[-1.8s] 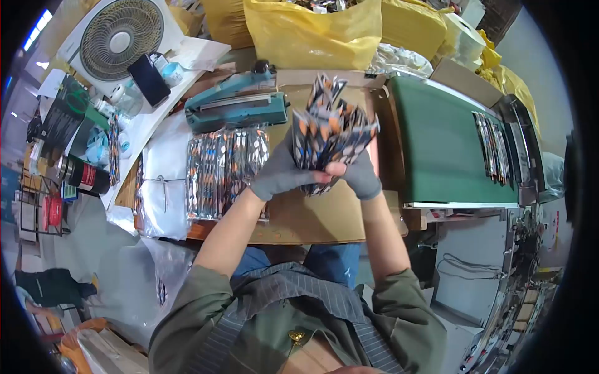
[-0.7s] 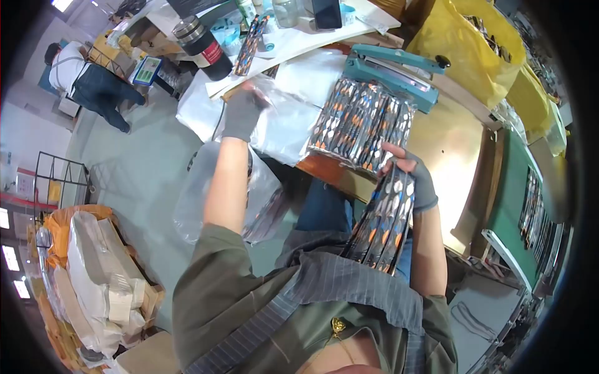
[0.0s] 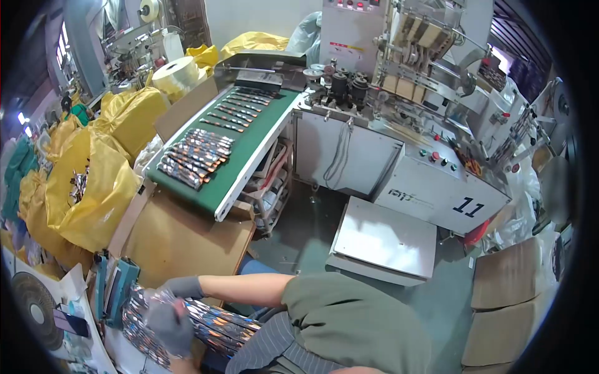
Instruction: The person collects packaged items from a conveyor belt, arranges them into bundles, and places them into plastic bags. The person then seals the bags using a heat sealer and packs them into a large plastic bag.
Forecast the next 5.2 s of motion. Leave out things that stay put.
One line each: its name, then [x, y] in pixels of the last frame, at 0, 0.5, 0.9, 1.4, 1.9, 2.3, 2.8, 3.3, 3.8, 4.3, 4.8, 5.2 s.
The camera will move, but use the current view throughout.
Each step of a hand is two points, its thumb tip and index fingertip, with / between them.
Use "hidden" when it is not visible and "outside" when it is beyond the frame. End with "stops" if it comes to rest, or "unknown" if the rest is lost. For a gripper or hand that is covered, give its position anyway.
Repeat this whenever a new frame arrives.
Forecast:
bundle of patterned long packets: [217, 325] [223, 326] [146, 256] [155, 271] [128, 315] [136, 309] [135, 309] [141, 326] outside outside hidden hidden
small clear plastic bag: [163, 303] [216, 323] [142, 257] [150, 265] [125, 311] [134, 308] [134, 308] [138, 325] outside outside hidden hidden
sealed bag of patterned packets: [140, 313] [140, 313] [140, 313] [140, 313] [140, 313] [140, 313] [140, 313] [166, 311] [175, 348] hidden hidden hidden
left hand: [163, 304]/[164, 305] [197, 316]/[192, 321] [122, 275]/[123, 278] [119, 272]/[121, 270] [106, 300]/[91, 283] [119, 299]/[123, 297] [120, 300]/[124, 299] [122, 320]/[119, 318] outside outside outside outside
right hand: [155, 296]/[153, 304] [203, 303]/[200, 295] [144, 236]/[146, 229] [160, 227]/[161, 226] [106, 276]/[117, 271] [82, 263]/[86, 255] [104, 263]/[107, 260] [136, 298]/[130, 273] [177, 339]/[172, 337] outside outside [151, 183]/[163, 164]

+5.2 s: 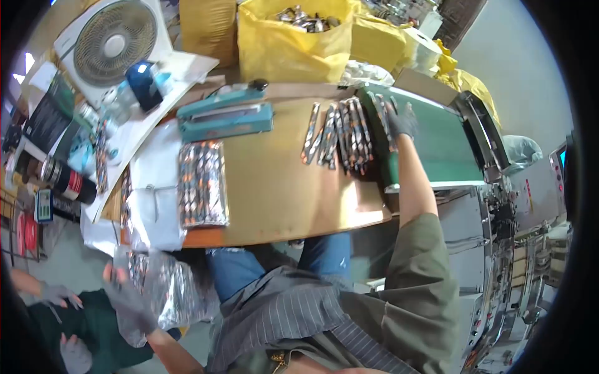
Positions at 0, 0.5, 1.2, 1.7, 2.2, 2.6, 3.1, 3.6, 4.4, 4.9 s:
teal heat sealer: [225, 115] [225, 115] [225, 115] [225, 115] [225, 115] [225, 115] [225, 115] [225, 115] [225, 115] [215, 107]
large clear plastic bag: [164, 288] [88, 284] stops
bundle of patterned long packets: [342, 136] [334, 136] [301, 136] [267, 256] [262, 263] [301, 255] [312, 265] [320, 176] [279, 172] [228, 148]
small clear plastic bag: hidden hidden hidden hidden hidden [247, 210] [333, 252] [324, 182] [278, 168] [223, 139]
left hand: [123, 272]/[115, 264] [326, 124]/[308, 125] [308, 164]/[283, 111] [260, 237]/[274, 225] [120, 212]/[129, 214] [199, 177]/[207, 180] [287, 276]/[275, 279] [269, 158]/[262, 154] [274, 125]/[264, 102] [228, 130]/[230, 129]
right hand: [380, 105]/[397, 106] [336, 123]/[359, 115] [308, 154]/[313, 110] [246, 225]/[228, 213] [236, 218]/[222, 202] [285, 202]/[270, 190] [317, 270]/[293, 279] [346, 149]/[347, 145] [299, 131]/[309, 131] [224, 60]/[235, 56]

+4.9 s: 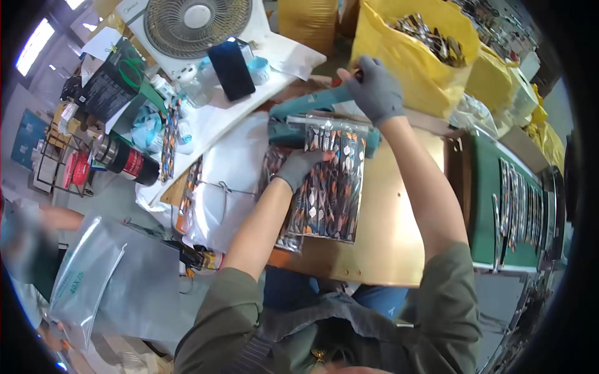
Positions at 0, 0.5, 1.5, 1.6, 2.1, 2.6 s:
teal heat sealer: [318, 120] [318, 125] [316, 141] stops
bundle of patterned long packets: [328, 184] [321, 166] [295, 241] [230, 323] [260, 342] [260, 342]
small clear plastic bag: [328, 180] [321, 163] [296, 239] [230, 323] [260, 342] [260, 342]
large clear bag with green print: [117, 285] [117, 285] [149, 350] [164, 340] [237, 359] outside
left hand: [331, 155]/[331, 151] [323, 147]/[323, 147] [168, 321]/[163, 319] [212, 314]/[210, 313] [303, 365]/[309, 356] [192, 360]/[193, 352]
right hand: [345, 72]/[359, 70] [365, 108]/[370, 111] [312, 200]/[331, 179] [239, 273]/[236, 244] [267, 324]/[264, 312] [248, 321]/[251, 310]

